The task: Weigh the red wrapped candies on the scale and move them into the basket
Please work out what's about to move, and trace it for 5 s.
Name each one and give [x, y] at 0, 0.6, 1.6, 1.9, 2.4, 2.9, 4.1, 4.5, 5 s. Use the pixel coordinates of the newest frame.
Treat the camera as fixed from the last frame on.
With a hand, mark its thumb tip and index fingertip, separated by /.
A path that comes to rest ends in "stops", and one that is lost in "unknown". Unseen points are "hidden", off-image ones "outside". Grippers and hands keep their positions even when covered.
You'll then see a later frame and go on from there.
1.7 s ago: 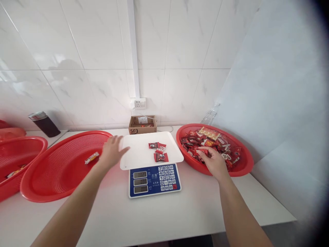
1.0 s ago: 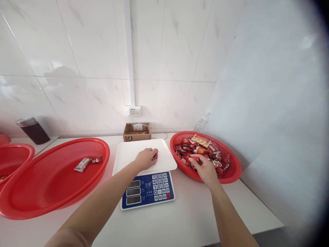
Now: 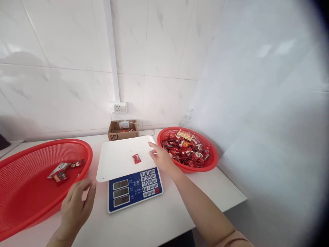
red candy with white circle: hidden hidden [172, 147] [162, 145] [143, 157] stops
bright red candy packet: hidden hidden hidden hidden hidden [170, 139] [142, 147] stops
left hand: [93, 184]/[91, 179] [94, 189]/[96, 191] [97, 189]/[98, 191] stops
right hand: [152, 151]/[148, 143] [169, 157]/[170, 151] [172, 145]/[171, 147] [162, 143]/[164, 144] [181, 147]/[180, 141] [170, 138]/[168, 137] [181, 156]/[181, 146] [173, 152]/[174, 140] [177, 147]/[174, 145]

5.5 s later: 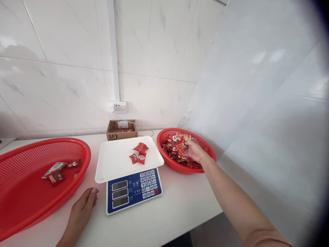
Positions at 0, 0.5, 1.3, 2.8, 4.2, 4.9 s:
red patterned candy packet: [180, 148] [179, 149] [161, 156] [126, 161] stops
dark red candy with white label: [177, 139] [174, 140] [149, 159] stops
right hand: [184, 143]/[180, 143] [179, 141]/[179, 142] [154, 148]/[154, 148] [129, 143]/[128, 145] [171, 145]/[170, 146] [147, 150]/[144, 145]

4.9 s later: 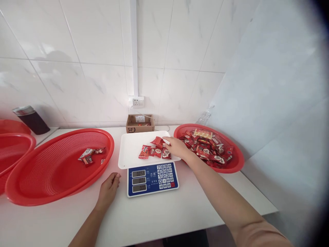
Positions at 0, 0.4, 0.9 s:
right hand: [164, 144]/[161, 138] [180, 138]/[178, 135] [191, 152]/[189, 149]

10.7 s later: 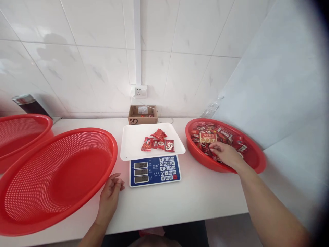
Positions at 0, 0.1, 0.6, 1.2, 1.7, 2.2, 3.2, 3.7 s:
red patterned candy packet: [148, 144] [148, 144] [147, 145] [113, 146] [83, 171] stops
dark red candy with white label: [170, 145] [170, 145] [170, 145] [170, 145] hidden hidden [150, 137] [153, 136]
left hand: [121, 180]/[121, 177] [121, 181]/[121, 178] [149, 152]/[149, 142] [102, 145]/[103, 136] [125, 193]/[131, 183] [120, 192]/[124, 186] [120, 189]/[123, 185] [120, 188]/[122, 184]
right hand: [211, 149]/[209, 149] [211, 150]/[209, 150] [211, 149]/[208, 147] [212, 146]/[209, 143] [150, 146]/[153, 132] [154, 141]/[152, 135] [147, 143]/[147, 135] [157, 140]/[150, 131]

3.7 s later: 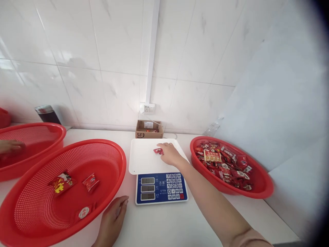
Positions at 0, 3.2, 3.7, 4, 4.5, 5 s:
dark red candy with white label: [159, 151] [107, 186] stops
small dark red candies: hidden hidden hidden [207, 147] [173, 152] [172, 155]

